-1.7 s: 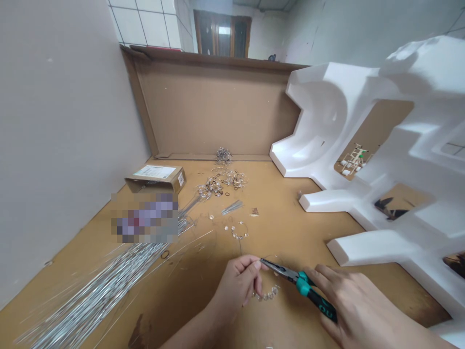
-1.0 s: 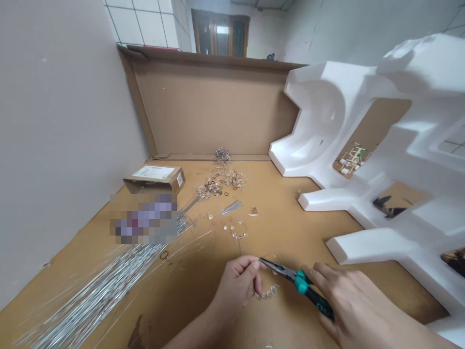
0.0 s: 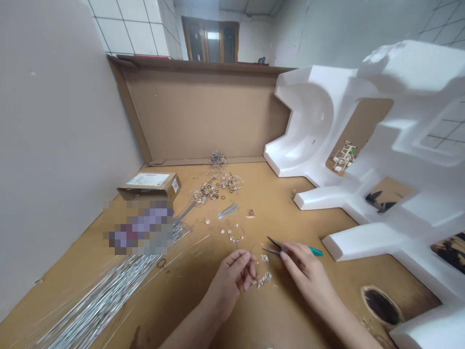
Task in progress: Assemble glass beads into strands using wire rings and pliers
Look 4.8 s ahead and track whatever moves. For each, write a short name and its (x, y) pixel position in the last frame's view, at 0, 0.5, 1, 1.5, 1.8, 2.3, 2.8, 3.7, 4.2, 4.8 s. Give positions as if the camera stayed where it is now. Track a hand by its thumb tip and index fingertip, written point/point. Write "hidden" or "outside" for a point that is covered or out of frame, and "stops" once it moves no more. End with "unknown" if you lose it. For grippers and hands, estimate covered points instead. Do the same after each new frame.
wire ring strung with glass beads: (260, 272) (254, 272) (257, 267) (256, 270) (258, 273) (262, 276) (261, 280) (256, 269) (252, 280) (253, 277)
left hand: (251, 253)/(256, 261) (252, 254)/(252, 255) (247, 250)/(247, 256) (245, 249)/(244, 259) (246, 249)/(246, 258) (247, 253)/(252, 257) (254, 260)/(255, 264) (242, 249)/(243, 245) (251, 259)/(245, 265) (243, 259)/(241, 259)
right hand: (283, 255)/(277, 247) (259, 252)/(256, 261) (265, 254)/(257, 255) (259, 255)/(258, 264) (260, 257)/(260, 266) (260, 260)/(258, 267) (258, 266)/(258, 274) (261, 254)/(260, 264) (243, 219)/(242, 222) (225, 220)/(223, 214)

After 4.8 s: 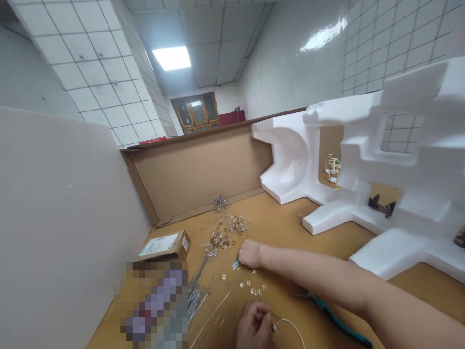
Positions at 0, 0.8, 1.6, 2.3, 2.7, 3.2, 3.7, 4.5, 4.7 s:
teal-handled needle-nose pliers: (322, 305) (322, 305) (322, 305) (322, 305) (322, 305) (322, 300) (320, 290) (315, 297) (315, 298)
wire ring strung with glass beads: (288, 335) (287, 342) outside (291, 342) (291, 346) (290, 346) (288, 348) stops
left hand: (272, 313)/(270, 314) (260, 282)/(268, 288) (271, 299)/(268, 306) (274, 304)/(271, 312) (279, 305)/(275, 308) (276, 303)/(272, 312) (268, 301)/(271, 311) (270, 307)/(272, 315) (271, 307)/(272, 315)
right hand: (243, 268)/(239, 262) (262, 285)/(262, 280) (276, 306)/(275, 304) (282, 312)/(281, 311) (281, 312)/(273, 294) (334, 325)/(312, 281) (335, 299)/(322, 287) (323, 288)/(310, 282) (324, 285)/(309, 281)

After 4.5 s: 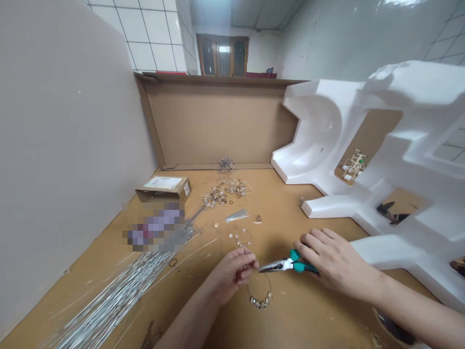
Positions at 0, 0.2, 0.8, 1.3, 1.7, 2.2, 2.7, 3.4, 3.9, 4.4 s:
teal-handled needle-nose pliers: (294, 263) (294, 263) (295, 265) (310, 263) (300, 265) (291, 265) (291, 266) (301, 256) (294, 256) (298, 252)
right hand: (307, 257)/(296, 250) (309, 256)/(296, 249) (318, 262)/(304, 261) (340, 269)/(323, 266) (314, 259)/(299, 251) (306, 256)/(291, 250) (307, 259)/(291, 254) (306, 263)/(308, 260) (294, 258)/(288, 247) (263, 255)/(262, 264)

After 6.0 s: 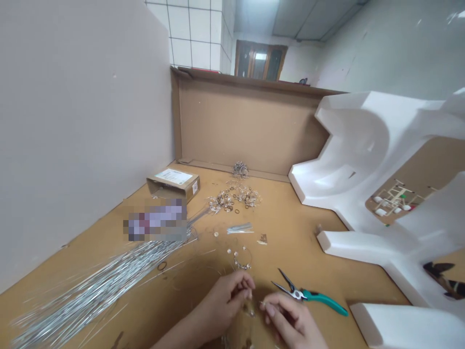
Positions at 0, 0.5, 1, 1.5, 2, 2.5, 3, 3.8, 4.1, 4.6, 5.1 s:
wire ring strung with glass beads: (246, 327) (244, 317) (244, 320) (256, 313) (249, 310) (248, 304) (253, 302) (255, 306) (255, 307) (254, 314) (247, 320)
left hand: (250, 293)/(253, 294) (251, 282)/(248, 282) (252, 287)/(252, 285) (261, 304)/(262, 309) (250, 280)/(251, 289) (242, 267)/(243, 275) (246, 276)/(246, 285) (247, 281)/(249, 290) (250, 288)/(254, 298) (251, 289)/(254, 301) (248, 276)/(246, 291)

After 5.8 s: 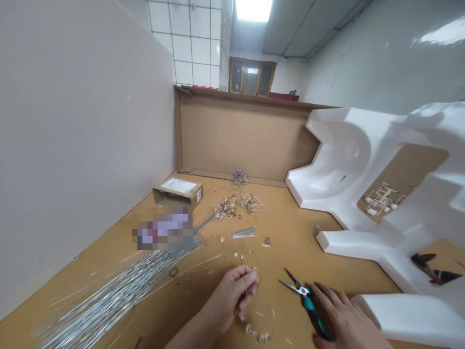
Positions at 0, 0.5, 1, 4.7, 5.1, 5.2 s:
teal-handled needle-nose pliers: (310, 300) (315, 299) (314, 326) hidden (307, 323) (308, 323)
wire ring strung with glass beads: (259, 321) (258, 323) (259, 332) (261, 319) (266, 321) (267, 322)
left hand: (256, 271)/(254, 286) (258, 275)/(255, 289) (264, 287)/(260, 297) (266, 288)/(264, 300) (270, 288)/(267, 300) (270, 287)/(268, 299)
right hand: (328, 334)/(310, 287) (335, 321)/(315, 300) outside/(323, 342) unknown

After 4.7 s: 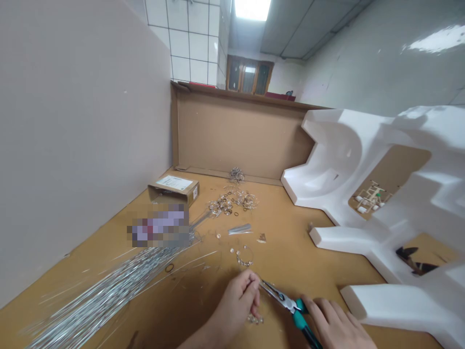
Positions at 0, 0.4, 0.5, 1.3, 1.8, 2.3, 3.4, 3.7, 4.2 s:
teal-handled needle-nose pliers: hidden (300, 312) (300, 311) (306, 310) (307, 311) (314, 315) (303, 297) stops
wire ring strung with glass beads: (256, 310) (261, 312) (262, 312) (266, 314) (266, 318) (259, 307) (273, 321) stops
left hand: (261, 281)/(259, 292) (265, 280)/(262, 292) (265, 279)/(263, 292) (268, 285)/(267, 295) (269, 286)/(268, 297) (261, 278)/(262, 288) (268, 287)/(273, 301) (268, 284)/(271, 294) (265, 281)/(267, 292)

